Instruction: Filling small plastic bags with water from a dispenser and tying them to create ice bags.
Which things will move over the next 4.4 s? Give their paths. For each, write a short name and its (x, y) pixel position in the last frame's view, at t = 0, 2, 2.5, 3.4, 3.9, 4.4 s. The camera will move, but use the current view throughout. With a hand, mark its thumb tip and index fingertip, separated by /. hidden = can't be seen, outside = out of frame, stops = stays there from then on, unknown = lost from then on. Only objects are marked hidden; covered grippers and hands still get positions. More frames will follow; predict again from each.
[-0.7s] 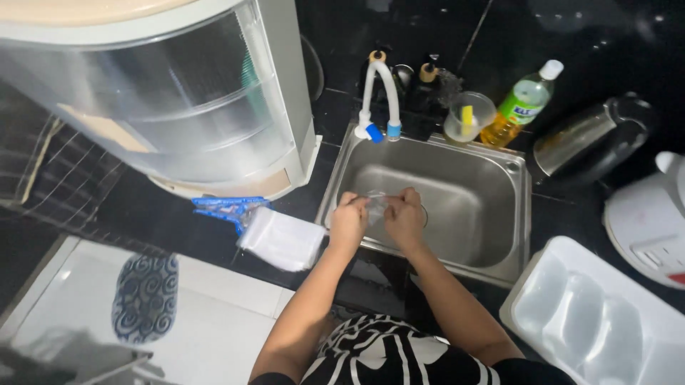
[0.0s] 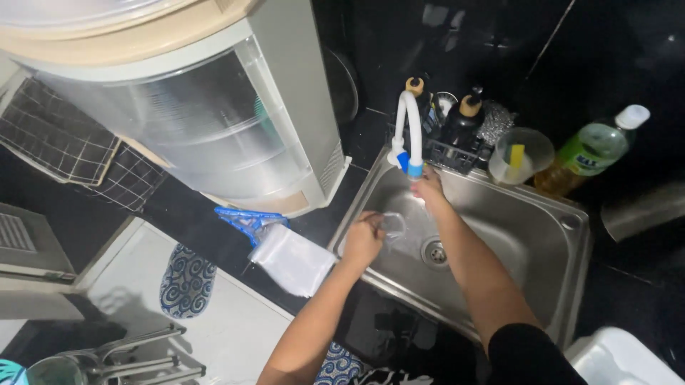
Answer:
small clear plastic bag: (392, 227) (391, 235) (390, 223) (393, 218) (405, 219) (405, 208)
left hand: (380, 228)/(383, 217) (379, 237)/(380, 228) (380, 226)/(381, 217) (384, 218)/(382, 209) (398, 215)/(395, 205) (396, 205)/(398, 191)
right hand: (413, 174)/(412, 170) (417, 147)/(409, 144) (416, 150)/(408, 150) (417, 190)/(417, 193) (414, 209)/(413, 212) (418, 198)/(413, 201)

